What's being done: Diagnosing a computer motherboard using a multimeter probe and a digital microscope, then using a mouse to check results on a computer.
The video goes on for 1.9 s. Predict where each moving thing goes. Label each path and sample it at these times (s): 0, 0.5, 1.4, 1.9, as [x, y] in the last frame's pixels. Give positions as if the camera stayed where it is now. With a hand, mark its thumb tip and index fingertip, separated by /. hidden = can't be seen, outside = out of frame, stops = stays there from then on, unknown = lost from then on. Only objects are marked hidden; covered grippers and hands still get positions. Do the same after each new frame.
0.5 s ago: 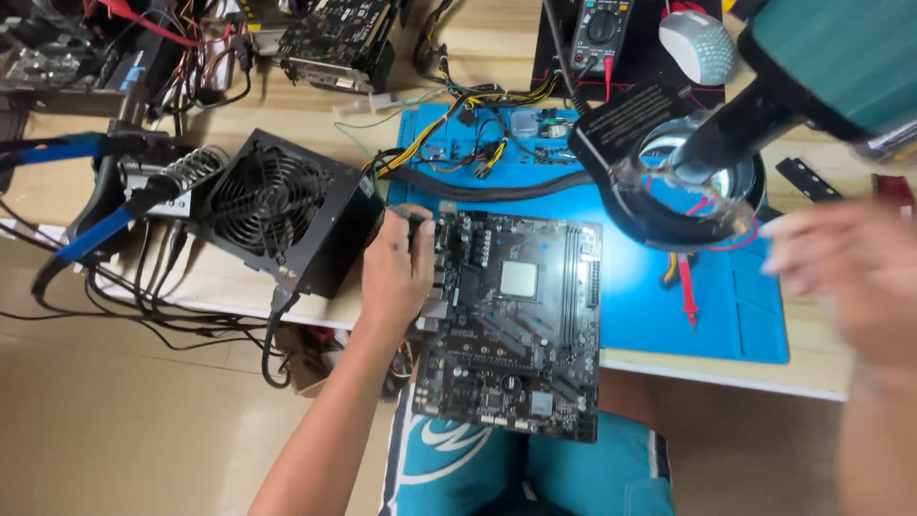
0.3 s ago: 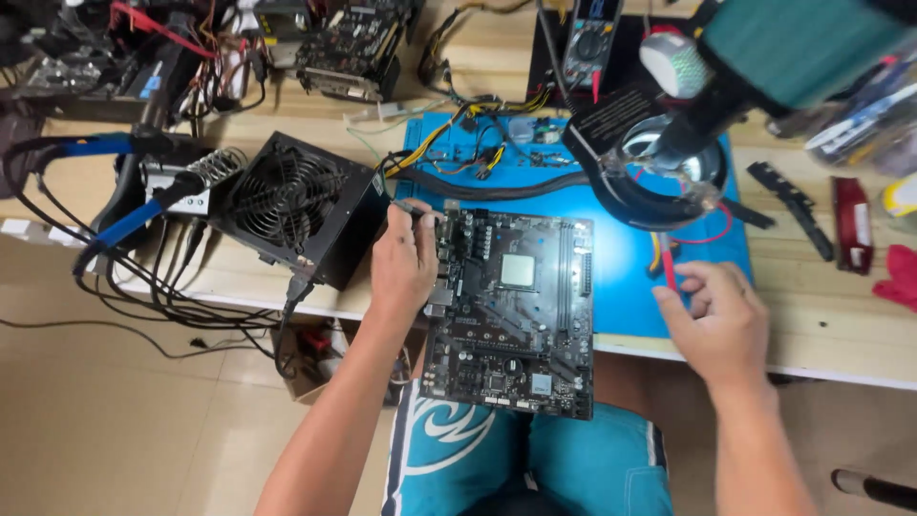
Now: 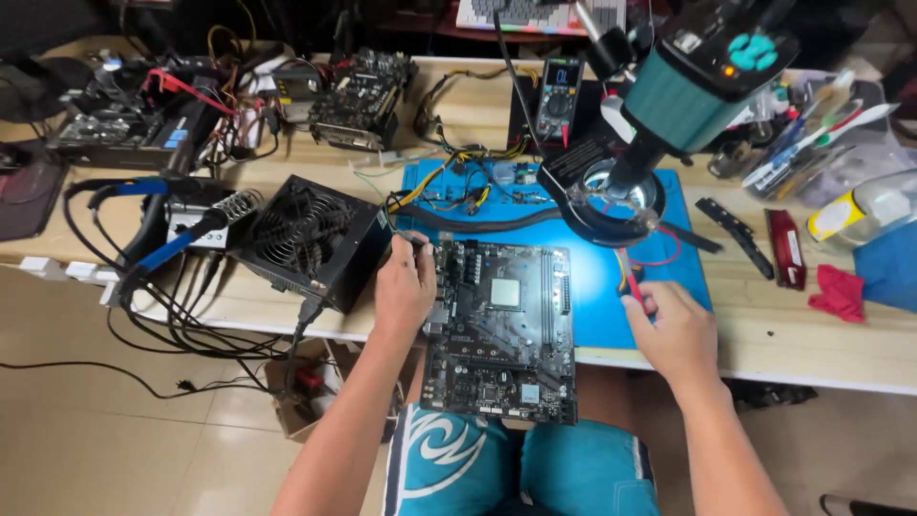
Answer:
red multimeter probe: [635, 288] [703, 245] [601, 291] [600, 283]
right hand: [625, 300]/[637, 294] [676, 271]/[663, 275] [589, 297]/[576, 280] [586, 289]/[576, 281]

